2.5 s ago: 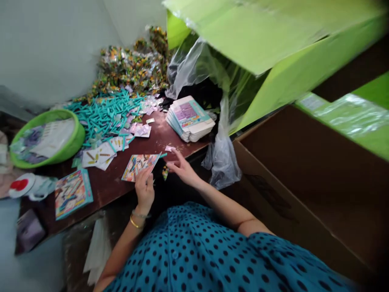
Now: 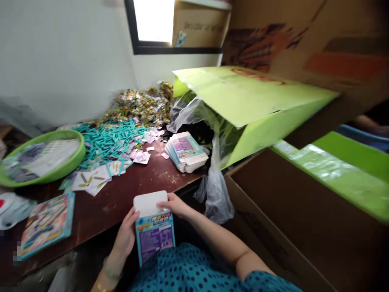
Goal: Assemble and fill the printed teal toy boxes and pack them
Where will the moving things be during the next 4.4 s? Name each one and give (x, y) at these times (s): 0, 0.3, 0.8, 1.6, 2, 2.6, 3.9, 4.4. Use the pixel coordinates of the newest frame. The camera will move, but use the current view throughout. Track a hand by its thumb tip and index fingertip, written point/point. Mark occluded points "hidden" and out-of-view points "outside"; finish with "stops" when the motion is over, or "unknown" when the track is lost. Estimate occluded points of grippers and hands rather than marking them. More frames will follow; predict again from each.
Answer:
printed teal toy box: (154, 234) (166, 226) (183, 219) (159, 234) (145, 244) (146, 247) (25, 238) (55, 214)
right hand: (157, 204)/(155, 201) (159, 204)/(160, 200) (159, 199)/(155, 200) (158, 211)/(153, 205) (158, 212)/(155, 211) (165, 211)/(164, 204) (160, 213)/(158, 211) (170, 188)/(166, 187)

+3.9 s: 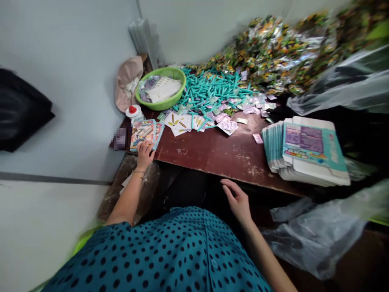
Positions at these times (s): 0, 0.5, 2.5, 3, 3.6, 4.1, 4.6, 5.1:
printed teal toy box: (143, 135) (152, 129) hidden hidden (150, 129) stops
printed teal toy box: (312, 145) (312, 145) hidden (224, 156) (203, 187) (206, 188) (203, 186) (205, 156)
right hand: (224, 185)/(221, 181) (256, 173)/(249, 168) unknown

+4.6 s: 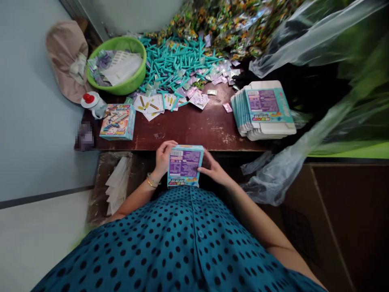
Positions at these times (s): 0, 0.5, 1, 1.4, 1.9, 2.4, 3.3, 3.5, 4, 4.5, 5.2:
printed teal toy box: (185, 165) (183, 136) (179, 135) (163, 129) (159, 132) (154, 134) (165, 139) (164, 139) (161, 136) (158, 129) (151, 122)
small pink packet: (227, 107) (227, 107) (227, 107) (206, 140) hidden hidden hidden hidden hidden hidden hidden
white picture card: (199, 100) (199, 100) (199, 100) (199, 100) (199, 100) (202, 98) (206, 127) (206, 126) hidden hidden hidden
teal T-shaped plastic tool: hidden hidden hidden hidden hidden (189, 106) (189, 106) (189, 106) (189, 106) (189, 106) (204, 110)
left hand: (172, 144)/(176, 148) (177, 144)/(179, 137) (193, 150)/(192, 137) (149, 131)/(153, 144) (145, 134)/(150, 144) (139, 139)/(141, 151) (151, 143)/(154, 149) (151, 142)/(154, 149) (146, 140)/(149, 149) (172, 144)/(175, 136) (190, 155)/(196, 150)
right hand: (197, 167)/(192, 154) (188, 145)/(187, 137) (205, 116)/(207, 110) (202, 150)/(204, 137) (170, 135)/(165, 129) (209, 100)/(207, 98) (208, 133)/(210, 137) (218, 127)/(215, 128) (176, 140)/(172, 134) (201, 111)/(200, 104) (208, 113)/(207, 109)

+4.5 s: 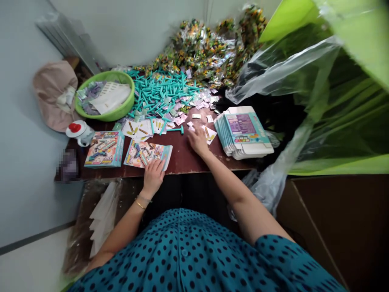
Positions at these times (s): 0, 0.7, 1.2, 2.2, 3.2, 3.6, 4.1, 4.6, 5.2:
printed teal toy box: (148, 155) (141, 148) stops
teal T-shaped plastic tool: (176, 130) (190, 135) (196, 134) stops
clear bag of colorful pieces: hidden hidden hidden hidden (198, 128) (201, 161) (183, 165) (178, 173) (180, 161)
left hand: (162, 169)/(165, 160) (181, 180)/(186, 175) (176, 170)/(179, 165) (184, 166)/(186, 160) (183, 165)/(186, 160) (183, 164)/(185, 161) (176, 164)/(186, 164) (179, 162)/(178, 161) (186, 162)/(181, 159)
right hand: (188, 135)/(187, 128) (195, 136)/(194, 133) (223, 124)/(235, 119) (170, 121)/(170, 120) (203, 134)/(198, 136) (208, 170)/(206, 174) (187, 175)/(186, 178) (181, 182)/(180, 185) (183, 185)/(181, 183)

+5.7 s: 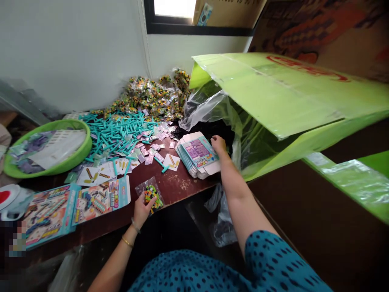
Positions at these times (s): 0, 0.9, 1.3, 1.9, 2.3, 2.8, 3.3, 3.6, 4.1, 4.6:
white picture card: (171, 162) (171, 162) (171, 162) (171, 162) (171, 162) (171, 162) (171, 162) (171, 164) (175, 181) (180, 181)
teal T-shaped plastic tool: (162, 165) (162, 165) (162, 165) (162, 165) (162, 165) (159, 163) (156, 160) stops
clear bag of colorful pieces: (151, 195) (149, 195) (144, 191) (146, 197) (146, 197) (146, 201) (144, 198) (142, 198) (144, 198) (147, 201)
black plastic grid plate: hidden (191, 160) (148, 199) (145, 203) (146, 202) (146, 206) (145, 202) (144, 203) (146, 203) (149, 206)
left hand: (157, 199)/(152, 195) (151, 197)/(149, 190) (145, 196)/(148, 194) (146, 199)/(148, 194) (142, 201)/(145, 196) (145, 204)/(147, 197) (144, 202)/(144, 198) (143, 202)/(144, 197) (145, 202)/(146, 198) (148, 206)/(148, 199)
right hand: (213, 139)/(212, 138) (197, 161)/(196, 153) (143, 214)/(140, 202) (151, 194)/(151, 183) (173, 185)/(175, 176) (161, 167)/(158, 166) (173, 188)/(173, 180) (173, 179)/(171, 172) (175, 199)/(176, 187) (192, 181)/(189, 177)

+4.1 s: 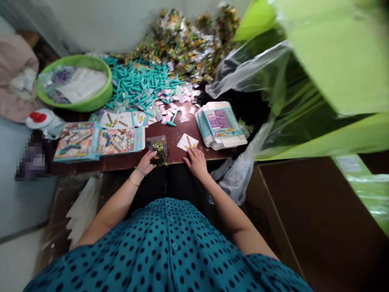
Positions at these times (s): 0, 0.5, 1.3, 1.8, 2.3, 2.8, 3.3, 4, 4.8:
white picture card: (188, 143) (194, 142) (188, 125) (187, 125) (187, 146) (187, 149) (189, 142) (187, 148) (201, 143)
clear bag of colorful pieces: (157, 149) (159, 152) (159, 150) (158, 151) (159, 151) (159, 153) (160, 152) (159, 152) (167, 156)
black plastic grid plate: (158, 153) (160, 156) (160, 154) (159, 155) (159, 155) (160, 157) (160, 156) (160, 156) (167, 161)
right hand: (184, 158)/(187, 149) (207, 144)/(205, 140) (173, 135)/(172, 128) (182, 132)/(185, 125) (181, 156)/(186, 146) (193, 153)/(191, 153) (194, 150)/(191, 149) (191, 155)/(193, 157) unknown

